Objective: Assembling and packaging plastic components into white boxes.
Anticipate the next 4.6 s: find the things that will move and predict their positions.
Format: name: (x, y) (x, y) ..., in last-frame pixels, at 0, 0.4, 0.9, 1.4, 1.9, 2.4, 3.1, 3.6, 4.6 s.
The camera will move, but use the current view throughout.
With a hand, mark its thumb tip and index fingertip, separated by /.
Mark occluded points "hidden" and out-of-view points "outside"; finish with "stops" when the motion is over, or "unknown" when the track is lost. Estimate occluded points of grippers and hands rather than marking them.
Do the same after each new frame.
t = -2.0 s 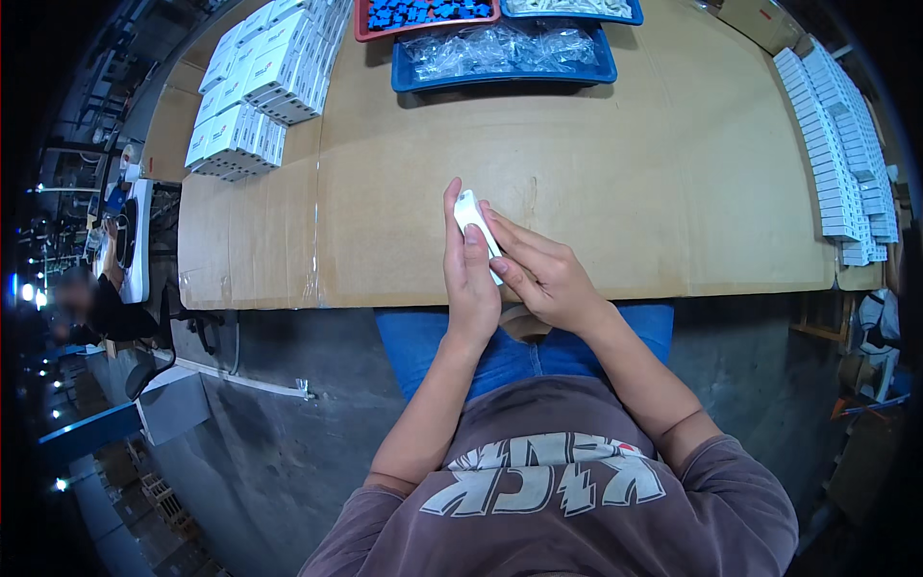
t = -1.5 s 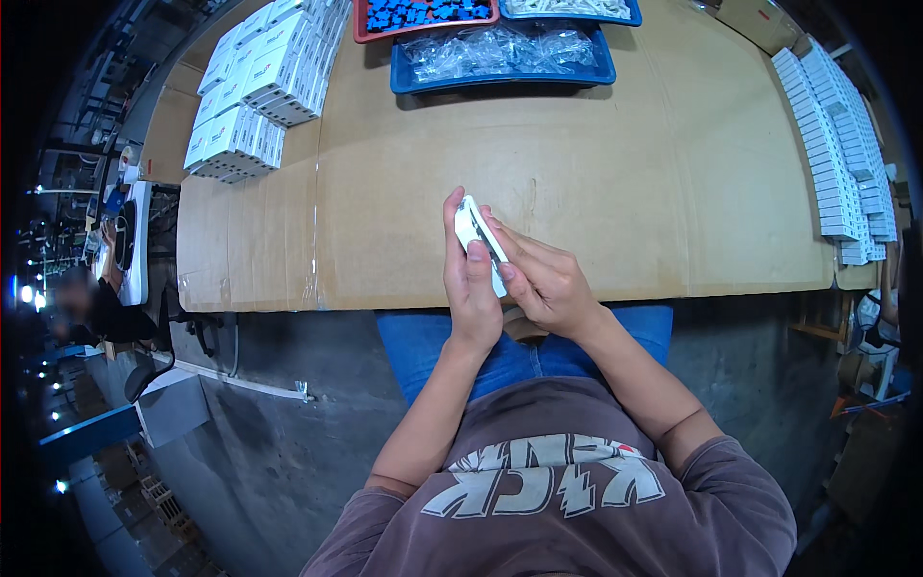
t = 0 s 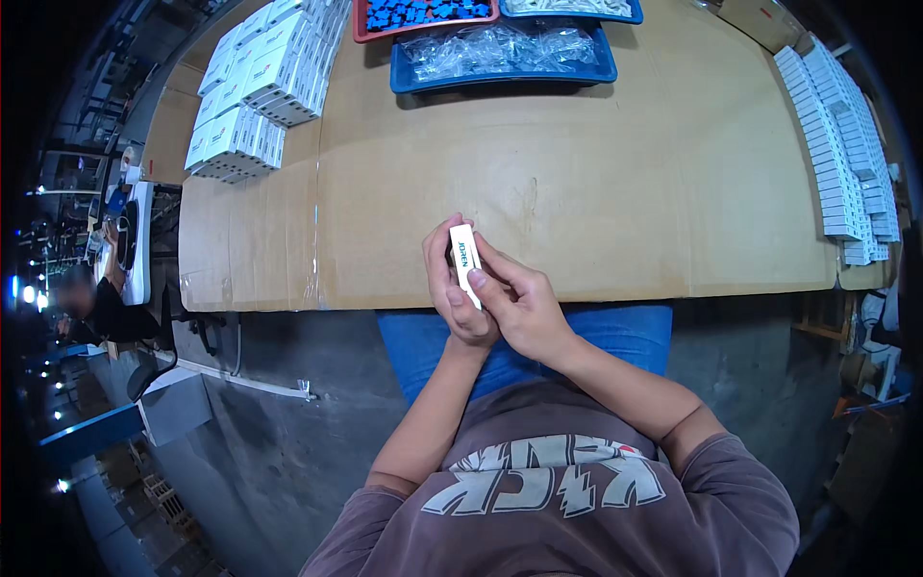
white square plastic housing base: (464, 263) (469, 268) (471, 275) (467, 260) (490, 263) (503, 265) (507, 243) (477, 234) (477, 243)
white square cover plate: hidden (481, 260) (483, 267) (483, 257) (512, 261) (522, 262) (522, 238) (493, 230) (490, 235)
left hand: (455, 292)/(451, 219) (460, 294)/(459, 223) (460, 303)/(461, 229) (485, 299)/(438, 207) (457, 234)/(515, 219) (484, 240)/(532, 229) (515, 242)/(470, 192) (470, 225)/(502, 224) (469, 237)/(500, 234)
right hand: (471, 278)/(472, 236) (483, 278)/(476, 240) (487, 284)/(477, 243) (498, 260)/(476, 234) (504, 310)/(487, 235) (507, 310)/(508, 228) (570, 234)/(515, 194) (511, 263)/(503, 220) (511, 267)/(505, 230)

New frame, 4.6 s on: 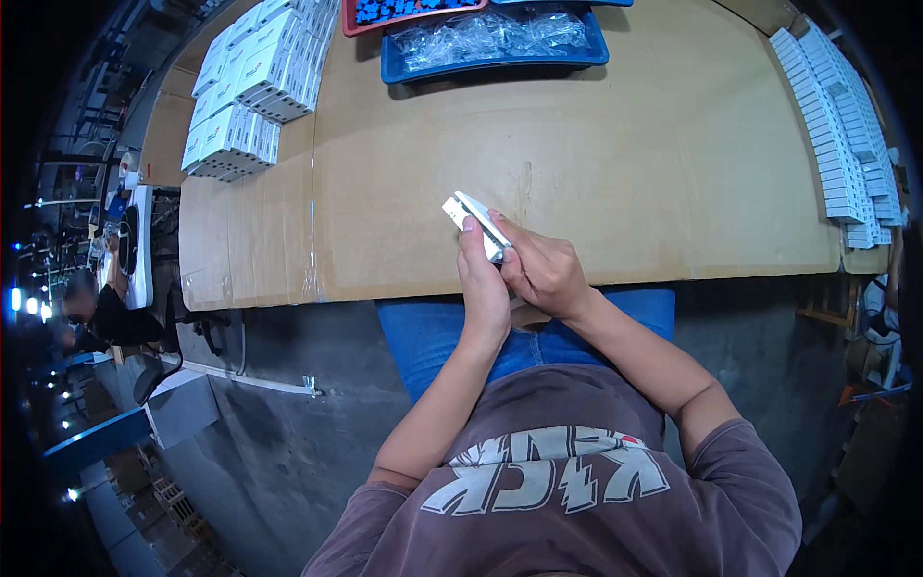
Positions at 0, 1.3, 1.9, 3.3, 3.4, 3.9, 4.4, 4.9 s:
white square plastic housing base: (472, 229) (479, 226) (467, 230) (488, 241) (485, 244) (485, 255) (485, 258) (501, 247)
white square cover plate: (485, 221) (494, 227) (487, 226) hidden hidden (498, 242) (498, 249) (520, 243)
left hand: (463, 223)/(495, 220) (464, 241)/(456, 179) (439, 247)/(453, 170) (490, 277)/(477, 195) (479, 278)/(475, 198) (478, 279)/(475, 209) (482, 302)/(466, 207) (475, 213)/(522, 206)
right hand: (506, 252)/(499, 215) (493, 271)/(495, 213) (506, 247)/(496, 201) (491, 245)/(492, 210) (491, 247)/(488, 210) (499, 254)/(486, 222) (502, 259)/(490, 216) (507, 291)/(490, 209)

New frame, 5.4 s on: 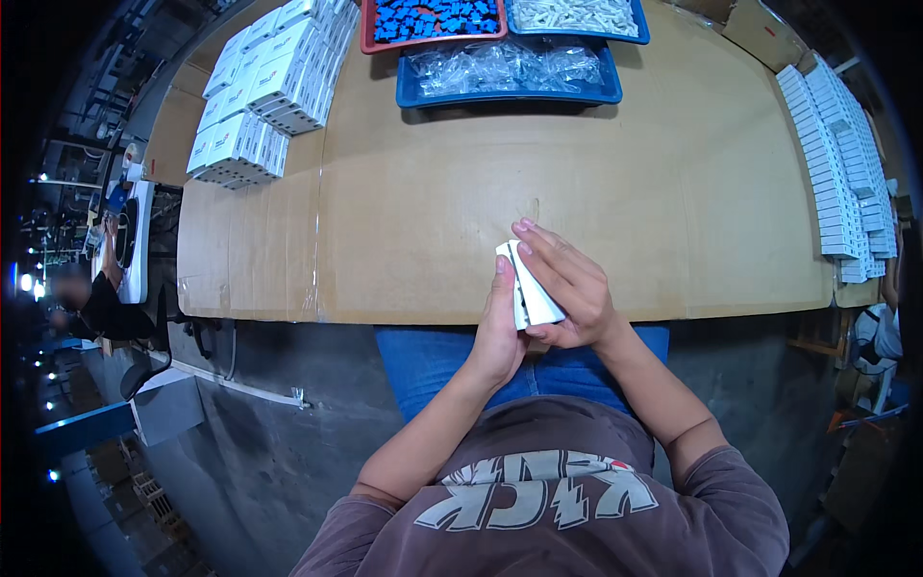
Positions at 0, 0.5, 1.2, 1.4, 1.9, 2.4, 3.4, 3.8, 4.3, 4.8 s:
white square plastic housing base: (518, 287) (531, 257) (485, 259) (485, 261) (478, 253) (489, 261) (479, 268) (486, 279) (507, 274) (499, 277)
white square cover plate: (538, 286) (545, 251) (498, 251) (500, 254) (491, 249) (509, 261) (496, 266) (507, 280) (523, 275) hidden
left hand: (496, 259)/(542, 247) (565, 283)/(498, 213) (478, 249)/(515, 254) (478, 252)/(516, 255) (493, 267)/(449, 206) (470, 249)/(476, 207) (457, 264)/(471, 208) (467, 300)/(486, 217) (517, 303)/(486, 213) (518, 293)/(494, 228)
right hand: (520, 334)/(522, 248) (600, 263)/(536, 209) (519, 280)/(513, 249) (521, 279)/(516, 250) (526, 256)/(512, 236) (500, 288)/(510, 232) (517, 277)/(506, 235) (540, 250)/(499, 263) (529, 247)/(506, 247) (504, 273)/(503, 247)

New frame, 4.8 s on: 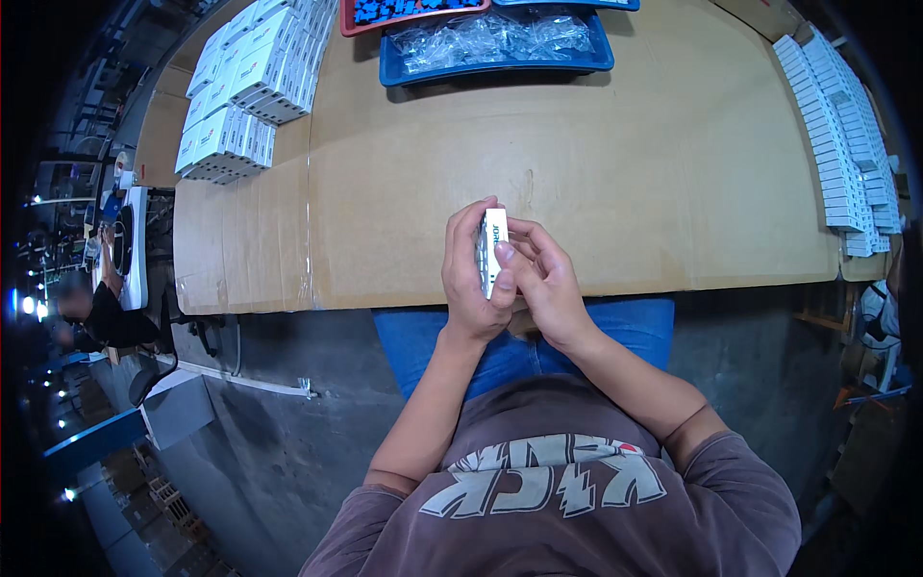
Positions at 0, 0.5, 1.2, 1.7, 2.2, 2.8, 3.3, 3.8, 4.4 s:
white square plastic housing base: (492, 252) (497, 260) (472, 238) (508, 269) (507, 268) (486, 232) (488, 230) (478, 234) (496, 231)
white square cover plate: hidden hidden (491, 238) (528, 266) (527, 264) (501, 229) (501, 225) (493, 226) (511, 226)
left hand: (511, 268)/(485, 202) (493, 278)/(490, 213) (491, 280)/(448, 186) (470, 227)/(532, 219) (473, 228)/(530, 221) (473, 224)/(496, 211) (493, 225)/(518, 223) (474, 235)/(508, 227) (475, 238)/(476, 182)
right hand: (497, 248)/(496, 223) (510, 255)/(496, 232) (511, 254)/(497, 213) (515, 313)/(502, 231) (514, 308)/(508, 225) (522, 267)/(506, 217) (523, 253)/(515, 217) (520, 254)/(506, 220) (504, 255)/(506, 208)

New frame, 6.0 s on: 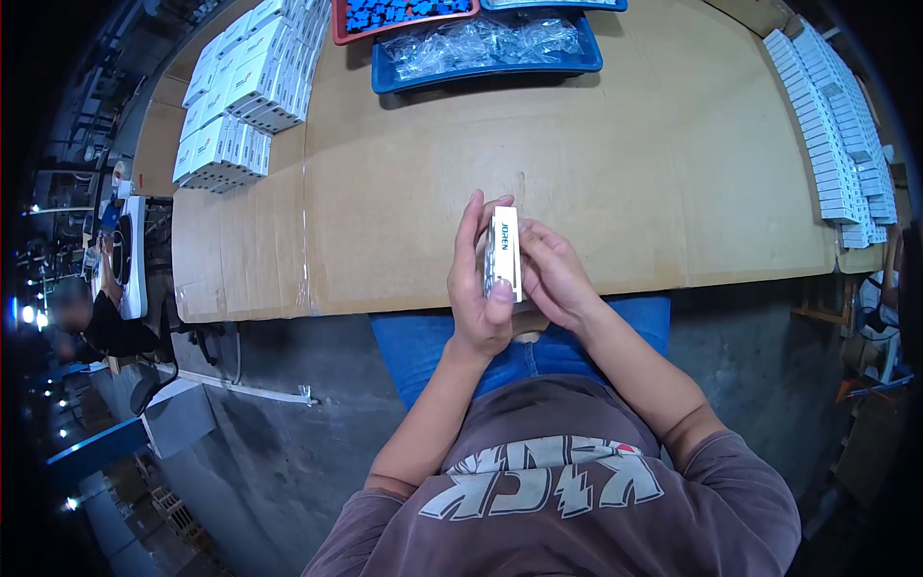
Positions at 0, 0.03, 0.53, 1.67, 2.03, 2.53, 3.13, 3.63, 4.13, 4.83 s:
white square plastic housing base: (502, 254) (502, 254) (495, 262) (516, 293) (503, 264) (475, 230) (474, 175) stops
white square cover plate: (518, 254) (518, 254) hidden (533, 291) (568, 219) (562, 236) (539, 164) stops
small clear plastic parts bag: hidden hidden hidden hidden hidden hidden hidden hidden (525, 43) (481, 161)
left hand: (498, 285)/(482, 198) (503, 280)/(480, 197) (502, 279)/(483, 217) (488, 245)/(540, 243) (465, 232)/(523, 223) (438, 271)/(432, 235) (520, 232)/(504, 192) (520, 245)/(498, 195) (499, 235)/(484, 201) (471, 165)/(492, 171)
right hand: (526, 225)/(497, 227) (527, 223)/(499, 224) (508, 254)/(485, 234) (513, 343)/(508, 246) (578, 243)/(556, 171) (559, 286)/(576, 261) (541, 191)/(541, 176) (486, 42)/(501, 45) (539, 43)/(540, 47) (523, 181)/(525, 183)

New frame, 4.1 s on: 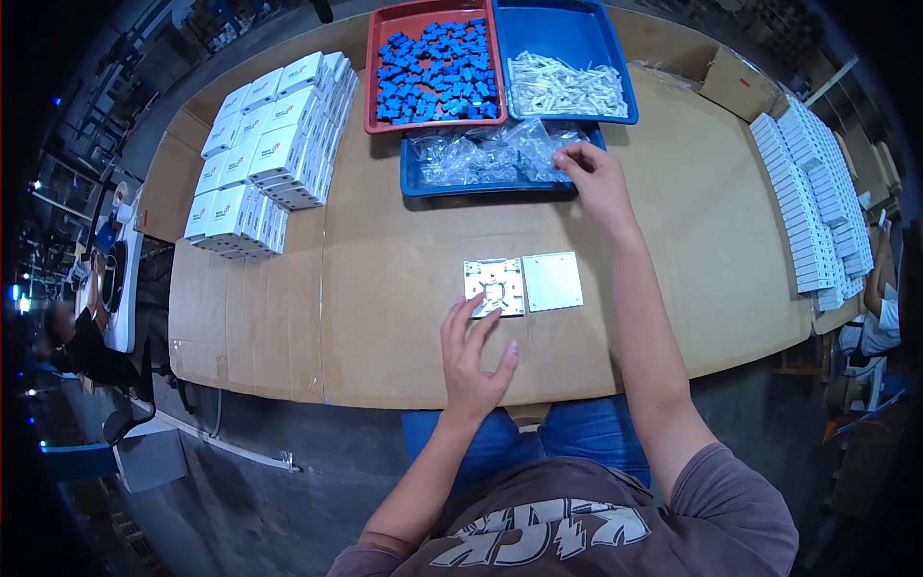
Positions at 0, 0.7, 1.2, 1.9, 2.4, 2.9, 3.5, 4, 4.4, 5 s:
small clear plastic parts bag: (544, 156) (505, 282) (500, 304) (518, 332) (513, 339) (515, 343) (530, 360) (525, 354) (529, 367) (525, 357)
left hand: (512, 346)/(501, 315) (497, 286)/(512, 290) (492, 296)/(497, 287) (509, 325)/(517, 311) (504, 319)/(522, 333) (511, 327)/(529, 340) (530, 339)/(548, 351) (462, 302)/(534, 320) (512, 320)/(559, 347) (510, 317)/(558, 331)
right hand: (557, 157)/(556, 160) (539, 299)/(540, 301) (541, 295)/(539, 285) (543, 334)/(539, 328) (532, 349)/(530, 345) (532, 349)/(521, 354) (541, 339)/(523, 345) (545, 327)/(543, 329) (539, 351)/(536, 354) (612, 62)/(604, 55)

